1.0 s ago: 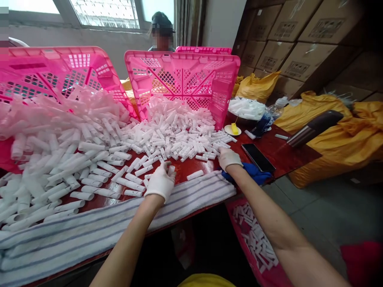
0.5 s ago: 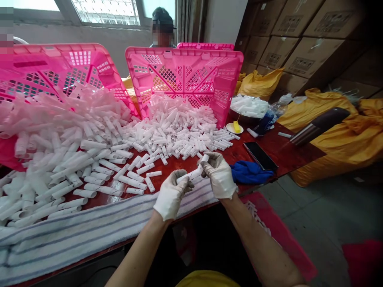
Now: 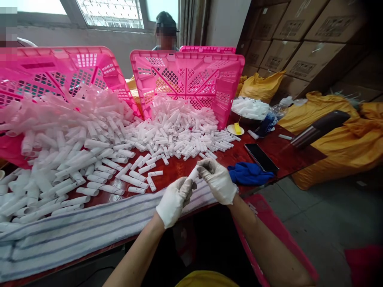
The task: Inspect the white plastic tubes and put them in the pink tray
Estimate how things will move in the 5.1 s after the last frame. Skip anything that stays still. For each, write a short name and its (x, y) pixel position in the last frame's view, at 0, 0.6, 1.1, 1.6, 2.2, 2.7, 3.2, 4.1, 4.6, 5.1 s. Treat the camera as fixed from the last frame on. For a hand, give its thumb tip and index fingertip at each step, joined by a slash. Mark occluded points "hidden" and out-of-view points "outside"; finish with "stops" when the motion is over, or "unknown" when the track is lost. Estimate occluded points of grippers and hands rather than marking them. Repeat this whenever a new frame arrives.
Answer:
white plastic tube: (192, 177) (196, 185) (220, 196) hidden hidden hidden hidden hidden hidden hidden
short white plastic tube: (198, 173) (198, 173) (198, 173) (198, 173) (169, 168) (195, 169) (249, 171) hidden hidden hidden
left hand: (190, 178)/(194, 188) (191, 182)/(196, 196) (204, 190)/(205, 195) (129, 186)/(137, 180) unknown
right hand: (197, 167)/(199, 166) (206, 176)/(206, 176) (222, 179)/(223, 182) (200, 164)/(196, 162) (172, 170)/(167, 165) unknown

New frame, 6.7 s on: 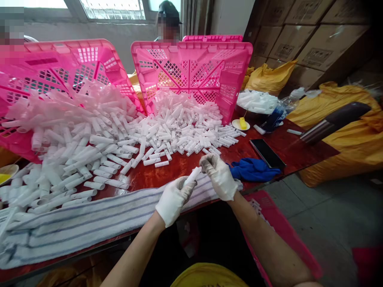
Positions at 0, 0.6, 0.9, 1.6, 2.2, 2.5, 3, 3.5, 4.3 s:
white plastic tube: (192, 177) (219, 190) hidden hidden hidden hidden hidden hidden hidden
white plastic tube: (201, 169) (201, 169) (201, 169) (192, 163) (199, 178) (197, 176) (199, 170) (199, 167) (198, 180)
left hand: (198, 180)/(197, 186) (204, 184)/(204, 186) (196, 164)/(196, 159) (190, 162)/(189, 158) (202, 178)/(200, 181) (200, 181)/(195, 179) (194, 176)/(196, 186) (198, 177)/(191, 166) (192, 178)/(197, 197)
right hand: (200, 160)/(200, 163) (225, 179)/(226, 180) (256, 184)/(258, 184) (211, 154)/(210, 155) (203, 161)/(202, 166) (206, 162)/(209, 164) (205, 163)/(207, 161) (209, 151)/(211, 159) (206, 169)/(206, 167)

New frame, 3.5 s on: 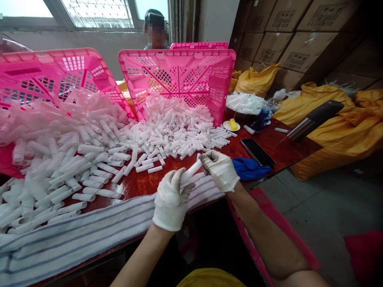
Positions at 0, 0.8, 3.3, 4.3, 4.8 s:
white plastic tube: (191, 171) (189, 185) hidden hidden hidden
left hand: (190, 182)/(183, 171) (183, 183)/(188, 202) (160, 180)/(160, 178) (160, 162)/(160, 158) (177, 181)/(174, 173)
right hand: (199, 155)/(202, 163) (196, 173)/(197, 171) (205, 144)/(205, 143) (194, 154)/(199, 154) (186, 154)/(190, 156)

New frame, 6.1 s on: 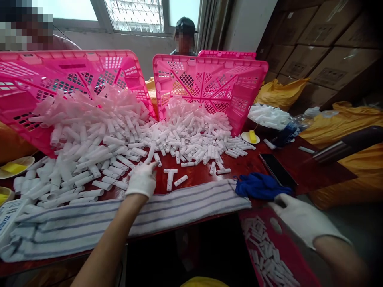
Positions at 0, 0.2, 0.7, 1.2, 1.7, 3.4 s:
white plastic tube: (169, 181) (169, 181) (178, 181) (193, 190) (197, 184) hidden
short white plastic tube: (181, 180) (181, 180) (197, 174) hidden hidden hidden
left hand: (159, 172)/(163, 165) (159, 170)/(168, 163) (176, 179)/(180, 175) (189, 192)/(189, 185) (194, 188)/(193, 188) (164, 172)/(161, 170)
right hand: (258, 196)/(261, 198) (205, 186)/(201, 181) (195, 171)/(199, 168) (197, 175)/(202, 181) (206, 171)/(209, 173) (226, 172)/(224, 170)

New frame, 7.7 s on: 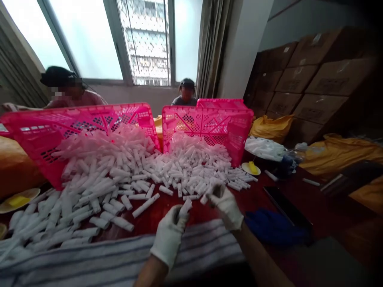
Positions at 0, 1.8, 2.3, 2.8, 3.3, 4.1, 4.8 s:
white plastic tube: hidden hidden (147, 191) (198, 208) (197, 211) (286, 275) hidden
white plastic tube: hidden hidden hidden (140, 206) (140, 206) (144, 205) (171, 210)
short white plastic tube: hidden hidden (190, 199) (190, 199) (190, 199) (190, 199) (188, 209)

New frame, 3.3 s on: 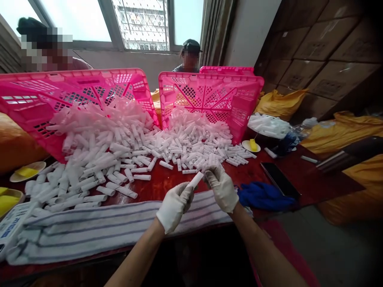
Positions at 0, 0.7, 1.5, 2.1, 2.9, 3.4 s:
white plastic tube: (194, 182) (270, 230) hidden hidden hidden hidden
white plastic tube: (142, 177) (144, 176) (169, 179) (188, 187) (191, 192) (195, 187)
short white plastic tube: (189, 171) (189, 171) (185, 179) hidden hidden hidden
left hand: (195, 185)/(195, 191) (145, 180)/(149, 173) (173, 179)/(169, 173) (185, 190)/(185, 189) (186, 188)/(194, 205) (195, 189)/(201, 200)
right hand: (205, 171)/(201, 171) (251, 196)/(255, 192) (190, 170)/(190, 173) (206, 174)/(203, 174) (199, 175)/(201, 180) (198, 177)/(198, 186)

